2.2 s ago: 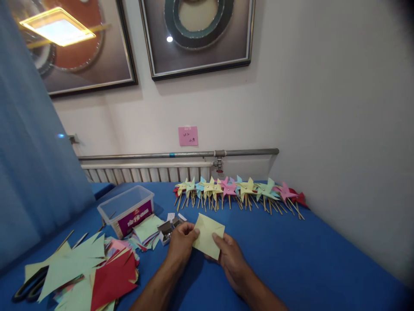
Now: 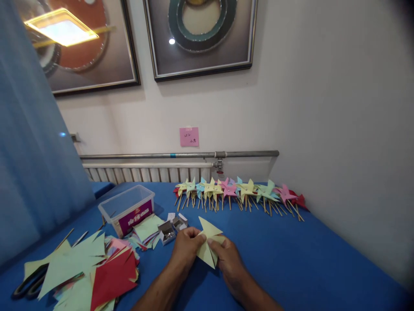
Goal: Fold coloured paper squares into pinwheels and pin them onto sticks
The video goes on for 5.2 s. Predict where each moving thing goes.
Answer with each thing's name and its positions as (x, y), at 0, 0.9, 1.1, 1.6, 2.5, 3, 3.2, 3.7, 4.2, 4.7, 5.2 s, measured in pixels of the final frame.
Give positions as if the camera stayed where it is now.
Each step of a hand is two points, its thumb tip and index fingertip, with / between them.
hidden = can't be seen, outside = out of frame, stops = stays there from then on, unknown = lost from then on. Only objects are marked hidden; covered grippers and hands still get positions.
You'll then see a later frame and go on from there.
pale yellow pinwheel paper: (210, 241) (199, 233) (200, 235) (206, 237) (207, 241) (200, 235) (198, 234) (203, 234) (207, 239) (208, 238) (210, 237)
left hand: (208, 232)/(202, 238) (198, 226)/(193, 230) (202, 228)/(196, 233) (207, 232)/(201, 237) (208, 231)/(202, 240) (202, 230)/(194, 233) (200, 229)/(194, 231) (207, 236)/(199, 238) (208, 240)/(202, 240) (212, 240)/(204, 242) (209, 236)/(203, 239)
right hand: (207, 236)/(206, 235) (209, 243)/(200, 234) (208, 236)/(204, 239) (206, 234)/(207, 238) (208, 239)/(210, 234) (204, 248)/(204, 224) (203, 254)/(198, 242) (206, 234)/(209, 241) (206, 237)/(205, 229) stops

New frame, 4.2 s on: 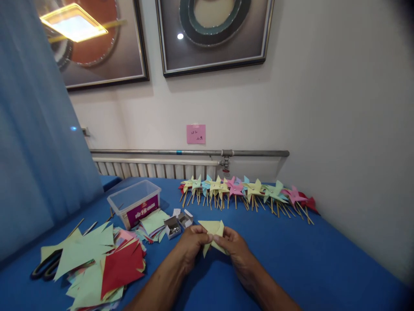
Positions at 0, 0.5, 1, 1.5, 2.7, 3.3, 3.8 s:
left hand: (215, 237)/(208, 237) (219, 238)/(210, 239) (215, 233)/(209, 236) (207, 232)/(214, 236) (178, 215)/(181, 217) (172, 227)/(174, 229) (172, 228)/(173, 233)
right hand: (213, 234)/(211, 226) (212, 233)/(209, 228) (212, 233)/(209, 227) (207, 240)/(208, 240) (214, 230)/(213, 232) (211, 232)/(211, 232) (210, 233)/(209, 233)

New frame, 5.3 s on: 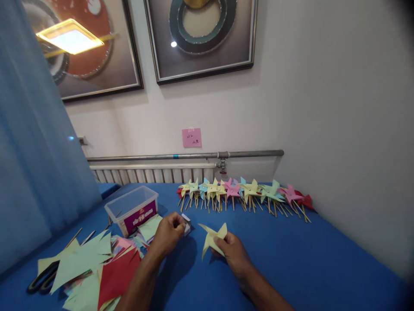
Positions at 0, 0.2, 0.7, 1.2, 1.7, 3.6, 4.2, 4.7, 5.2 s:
small metal pin: hidden (199, 232) (206, 237) hidden hidden hidden hidden hidden hidden
left hand: (185, 226)/(183, 228) (200, 231)/(197, 235) (206, 237)/(209, 239) (211, 236)/(211, 238) (208, 236)/(208, 237) (162, 204)/(163, 208) (205, 245)/(205, 246) stops

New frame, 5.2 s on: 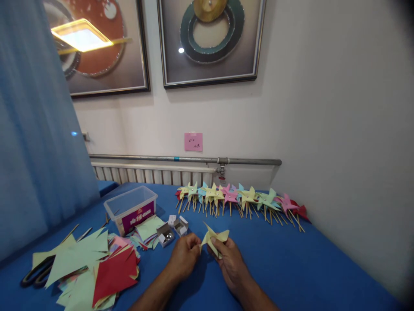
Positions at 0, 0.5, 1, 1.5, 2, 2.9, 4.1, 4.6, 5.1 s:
pale yellow pinwheel paper: (213, 238) (214, 238) (215, 238) (220, 233) stops
right hand: (209, 235)/(212, 235) (209, 235)/(212, 235) (210, 233)/(213, 234) (216, 231)/(220, 230) stops

